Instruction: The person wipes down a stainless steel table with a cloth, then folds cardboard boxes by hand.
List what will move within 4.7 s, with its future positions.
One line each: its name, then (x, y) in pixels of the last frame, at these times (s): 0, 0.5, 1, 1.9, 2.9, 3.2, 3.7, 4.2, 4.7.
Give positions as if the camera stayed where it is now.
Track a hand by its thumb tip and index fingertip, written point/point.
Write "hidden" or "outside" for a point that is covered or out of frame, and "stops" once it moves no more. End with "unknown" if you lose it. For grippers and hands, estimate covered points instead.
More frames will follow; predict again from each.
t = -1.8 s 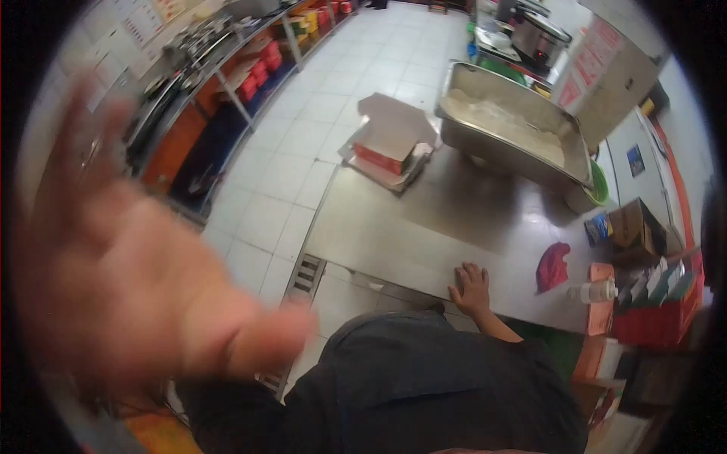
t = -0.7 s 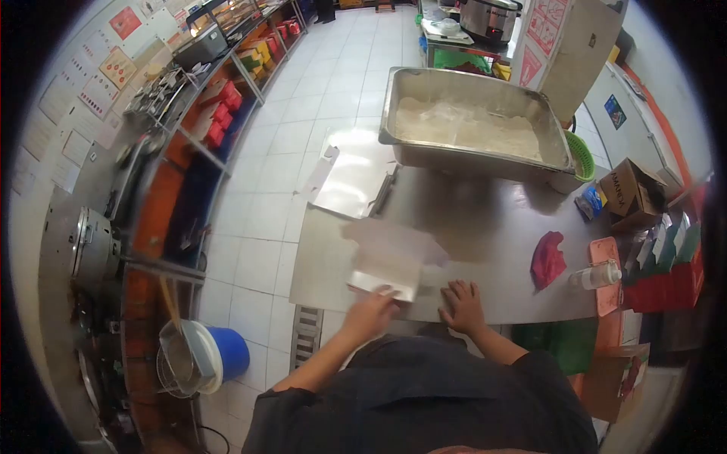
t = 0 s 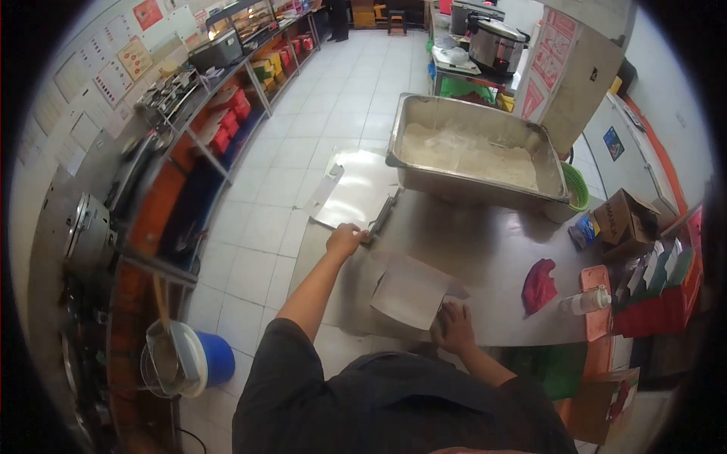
red and green cardboard box blank with white inside: (354, 191) (360, 194) (334, 178) (345, 193) (348, 213) (352, 211) (360, 206) (366, 190) (352, 191)
left hand: (366, 233)/(357, 233) (355, 230)/(351, 230) (315, 196)/(312, 196) (344, 228)/(342, 229) (332, 271)/(329, 258) (335, 276)/(330, 262) (336, 277)/(331, 264) (338, 274)/(334, 262) (333, 268)/(329, 258)
right hand: (435, 331)/(441, 310) (436, 331)/(443, 311) (436, 330)/(441, 310) (435, 331)/(442, 311) (434, 331)/(439, 311) (444, 371)/(437, 367) (446, 328)/(446, 327) (441, 322)/(442, 321) (440, 324)/(441, 322)

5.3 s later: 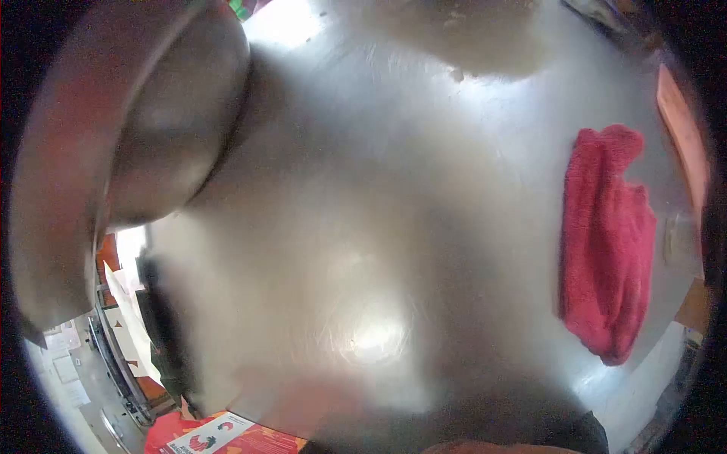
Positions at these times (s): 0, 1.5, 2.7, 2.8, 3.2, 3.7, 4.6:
red and green cardboard box blank with white inside: (128, 312) (131, 344) (141, 330) (141, 329) (138, 334) stops
pink cleaning cloth: (608, 242) (608, 242) hidden hidden (303, 83) outside outside
left hand: (186, 400)/(179, 387) (199, 407)/(185, 392) stops
right hand: (419, 322)/(421, 313) outside (279, 21)/(286, 4) (273, 29)/(280, 12) (276, 108)/(269, 78) outside outside

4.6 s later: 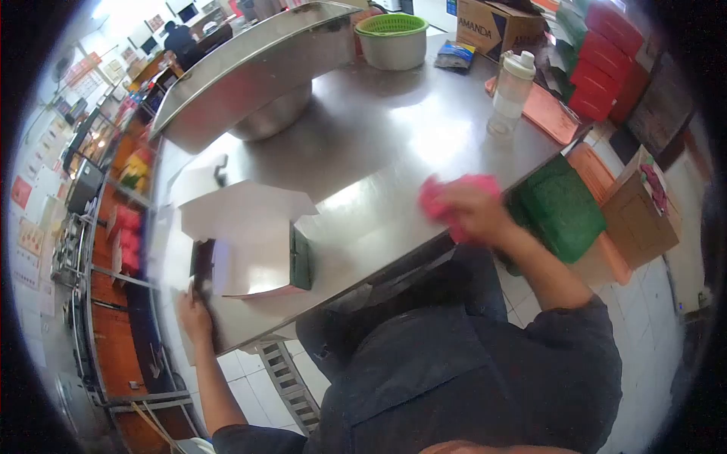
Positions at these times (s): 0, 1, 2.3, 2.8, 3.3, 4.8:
red and green cardboard box blank with white inside: (187, 204) (159, 254) (143, 268) (237, 112) (197, 121) (203, 107)
pink cleaning cloth: (458, 202) (496, 166) stops
left hand: (195, 295)/(191, 282) (161, 307)/(166, 302) (94, 319)/(106, 244) (199, 133)/(188, 99) (225, 110)/(220, 86) (248, 99)/(208, 78)
right hand: (456, 211)/(444, 206) (415, 201)/(395, 176) (243, 215)/(163, 201) (333, 81)/(302, 31) (292, 124)/(264, 87) (282, 117)/(263, 76)

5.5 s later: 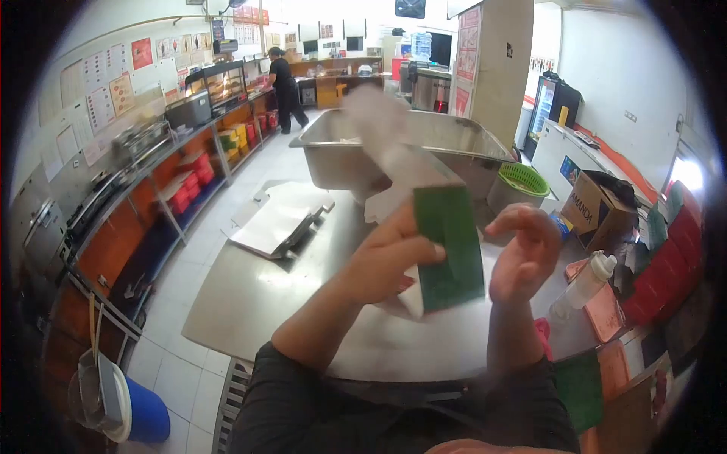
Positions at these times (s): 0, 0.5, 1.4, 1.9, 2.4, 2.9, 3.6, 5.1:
red and green cardboard box blank with white inside: (423, 216) (461, 270) (500, 199) (505, 207) (505, 191) (504, 182) (489, 173) (500, 244)
left hand: (433, 248)/(450, 203) (446, 311)/(469, 296) (458, 229)/(449, 183) (464, 236)/(472, 198) (458, 235)/(476, 216) (455, 230)/(472, 223) (452, 229)/(475, 215) (470, 306)/(497, 228)
right hand: (512, 270)/(519, 205) (486, 245)/(476, 209) (567, 196)/(568, 190) (560, 201)/(557, 194) (528, 199)/(534, 195) (522, 205)/(526, 195) (471, 235)/(494, 188) (550, 219)/(526, 183)

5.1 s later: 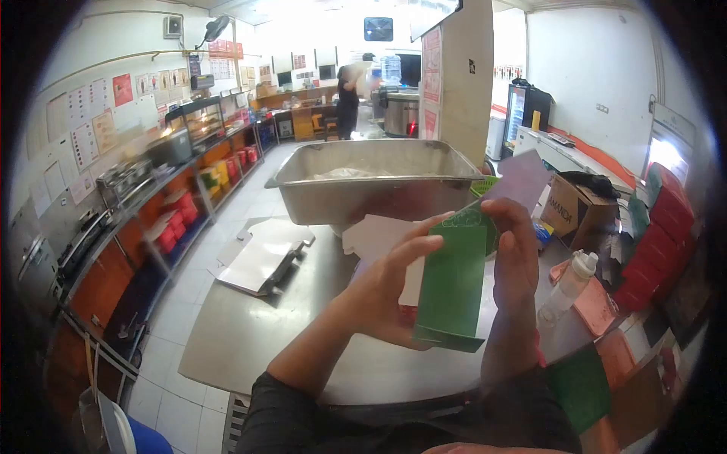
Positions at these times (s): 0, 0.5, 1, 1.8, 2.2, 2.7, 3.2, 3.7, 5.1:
red and green cardboard box blank with white inside: (460, 267) (476, 295) (470, 313) (449, 269) (467, 270) (481, 268) (471, 266) (485, 260) (431, 222)
left hand: (442, 326)/(454, 253) (437, 356)/(481, 287) (433, 366)/(478, 314) (404, 310)/(419, 205) (433, 294)/(444, 239) (436, 240)/(447, 222) (429, 269)/(426, 226) (453, 330)/(456, 254) (425, 285)/(425, 232)
right hand: (506, 237)/(482, 205) (527, 224)/(511, 225) (534, 218)/(519, 233) (492, 226)/(509, 202) (475, 222)/(524, 188) (470, 222)/(502, 206) (470, 217)/(498, 198) (471, 216)/(499, 192) (441, 260)/(435, 243)

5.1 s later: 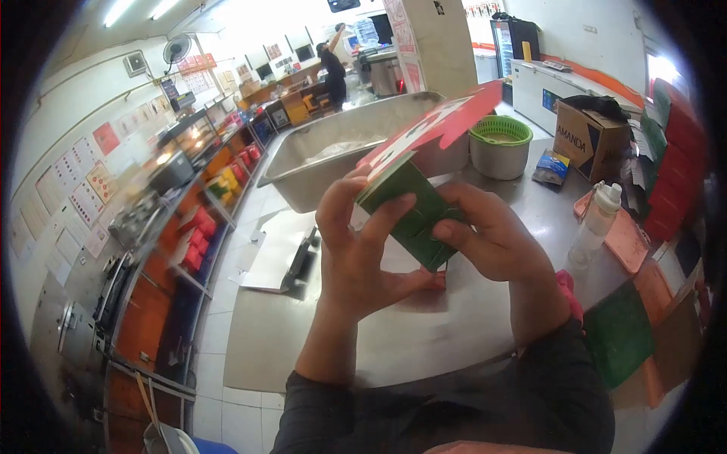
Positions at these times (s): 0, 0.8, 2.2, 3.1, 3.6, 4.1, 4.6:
red and green cardboard box blank with white inside: (415, 187) (357, 181) (385, 186) (453, 232) (449, 252) (443, 233) (442, 216)
left hand: (428, 257)/(408, 203) (393, 238)/(349, 208) (405, 242)/(366, 178) (425, 300)/(447, 272) (421, 327)/(445, 292) (418, 306)/(438, 285) (436, 297)/(436, 280)
right hand: (433, 230)/(424, 210) (431, 210)/(439, 206) (426, 217)/(414, 210) (474, 227)/(473, 228) (468, 247)/(478, 242) (459, 241)/(475, 245) (453, 241)/(444, 230)

